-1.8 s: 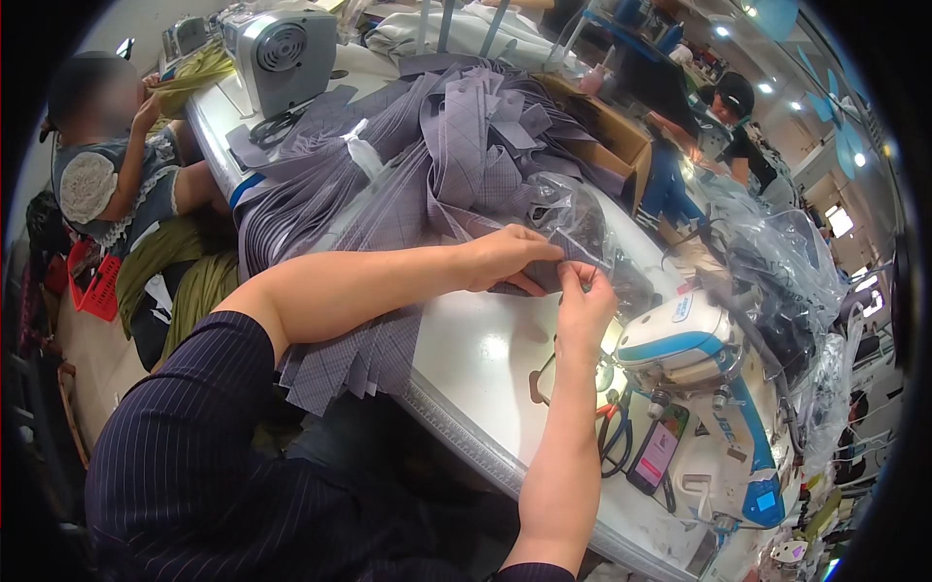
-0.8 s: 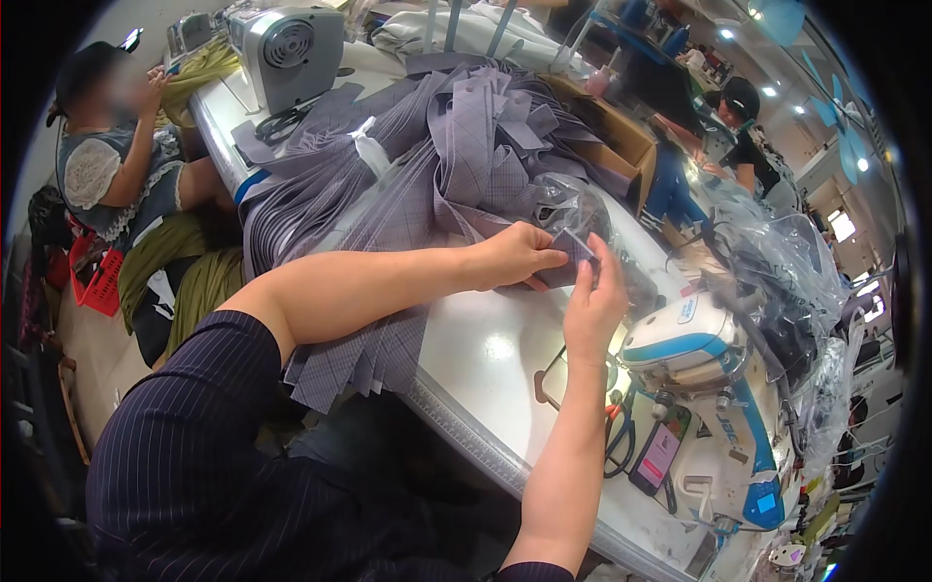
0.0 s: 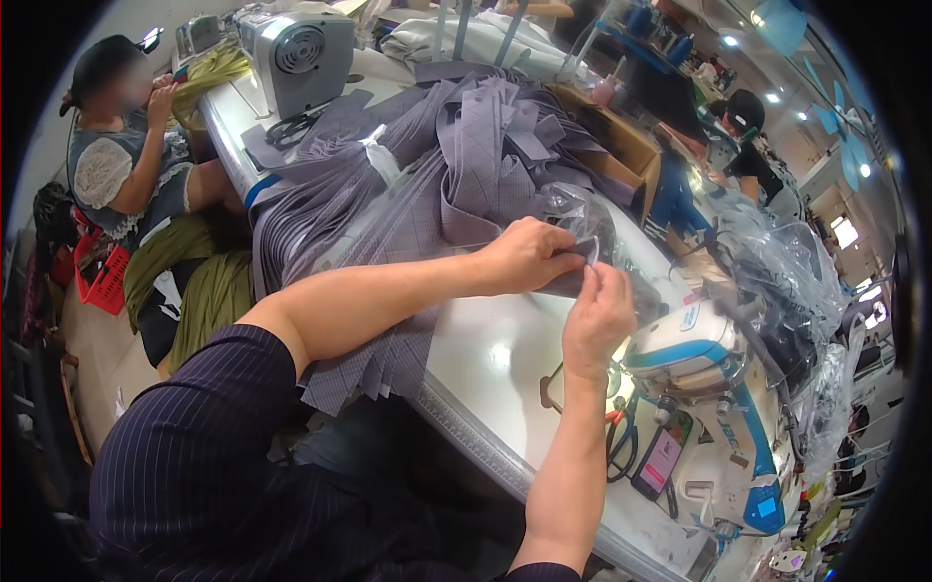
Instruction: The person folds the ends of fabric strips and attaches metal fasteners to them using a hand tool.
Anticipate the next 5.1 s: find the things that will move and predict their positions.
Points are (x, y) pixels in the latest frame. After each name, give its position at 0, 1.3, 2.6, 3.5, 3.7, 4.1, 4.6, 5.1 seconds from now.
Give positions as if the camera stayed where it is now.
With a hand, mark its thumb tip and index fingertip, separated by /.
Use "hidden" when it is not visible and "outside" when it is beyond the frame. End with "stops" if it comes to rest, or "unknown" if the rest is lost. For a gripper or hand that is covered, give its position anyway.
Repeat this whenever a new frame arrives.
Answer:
gray plaid fabric strip: (562, 278) (562, 286) (564, 266) (521, 282) (516, 277) (510, 269) (527, 294) (505, 261)
thin hand needle: hidden (617, 276) hidden (613, 276) (594, 286) (583, 287) (584, 287) hidden
left hand: (578, 259)/(554, 255) (574, 267)/(554, 264) (567, 246)/(557, 250) (534, 362)/(537, 351) (531, 355)/(538, 343) (533, 359)/(539, 329) (536, 175)/(528, 140) (543, 336)/(546, 320)
right hand: (590, 270)/(596, 268) (595, 265)/(586, 281) (624, 271)/(615, 268) (592, 282)/(595, 287) (581, 288)/(585, 294) (563, 297)/(576, 300) (565, 303)/(577, 301) (601, 284)/(604, 279)

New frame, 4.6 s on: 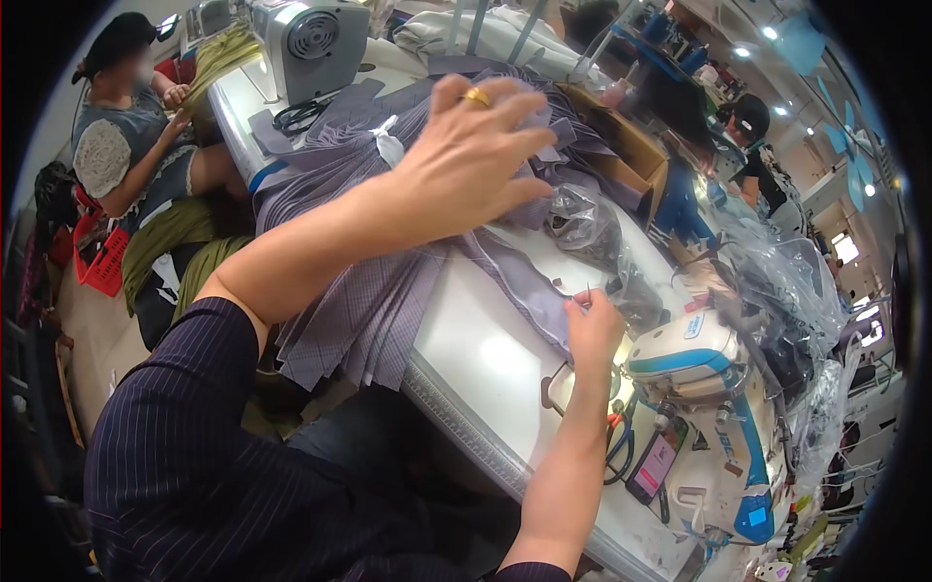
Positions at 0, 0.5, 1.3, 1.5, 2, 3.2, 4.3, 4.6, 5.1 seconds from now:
gray plaid fabric strip: (532, 294) (512, 259) (487, 255) (503, 265) (507, 262) (498, 253) (479, 244) stops
left hand: (554, 176)/(548, 141) (546, 336)/(550, 321) (533, 351)/(537, 316) (540, 354)/(548, 335) (540, 344)/(543, 341) (532, 335)/(532, 327) (518, 316)/(519, 315) stops
right hand: (569, 305)/(581, 303) (606, 287)/(609, 283) (609, 294)/(609, 288) (608, 290)/(607, 288) (611, 291)/(609, 298) (603, 291)/(609, 296) (585, 290)/(586, 296) (587, 290)/(588, 292) (594, 290)/(592, 292)

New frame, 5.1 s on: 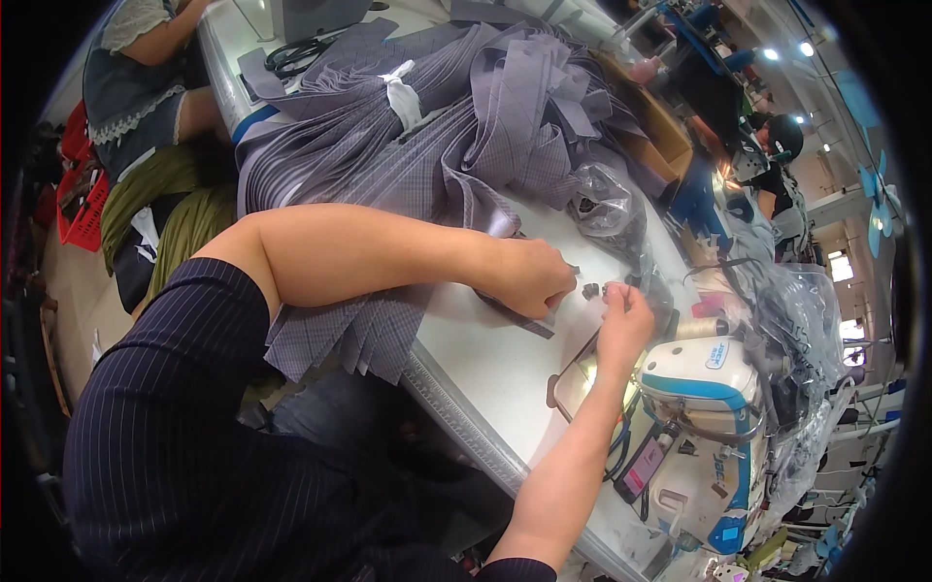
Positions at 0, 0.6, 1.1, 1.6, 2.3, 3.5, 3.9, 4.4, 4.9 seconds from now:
gray plaid fabric strip: (499, 224) (526, 308) (526, 308) (526, 308) (526, 308) (517, 243) (514, 244) (558, 293) (559, 279)
left hand: (535, 310)/(536, 306) (555, 291)/(552, 289) (582, 282)/(573, 281) (596, 277)/(583, 279) (579, 299)/(568, 302) (550, 323)/(546, 313) (545, 326)/(553, 323) (550, 320)/(554, 324) (540, 300)/(551, 301)
right hand: (614, 286)/(610, 287) (600, 287)/(597, 281) (594, 281)/(593, 280) (593, 285)/(593, 289) (576, 316)/(583, 317) (573, 313)/(583, 318) (583, 304)/(579, 305) (569, 287)/(566, 284) (558, 303)/(566, 297)

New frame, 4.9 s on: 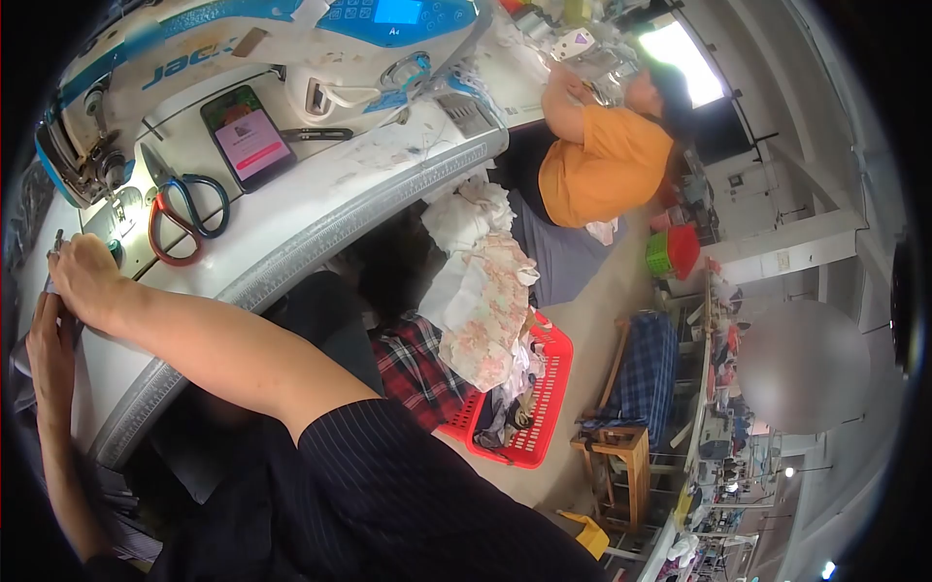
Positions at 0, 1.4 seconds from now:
left hand: (59, 314)/(59, 300) (75, 369)/(64, 336)
right hand: (66, 283)/(67, 269) (33, 273)/(41, 268)

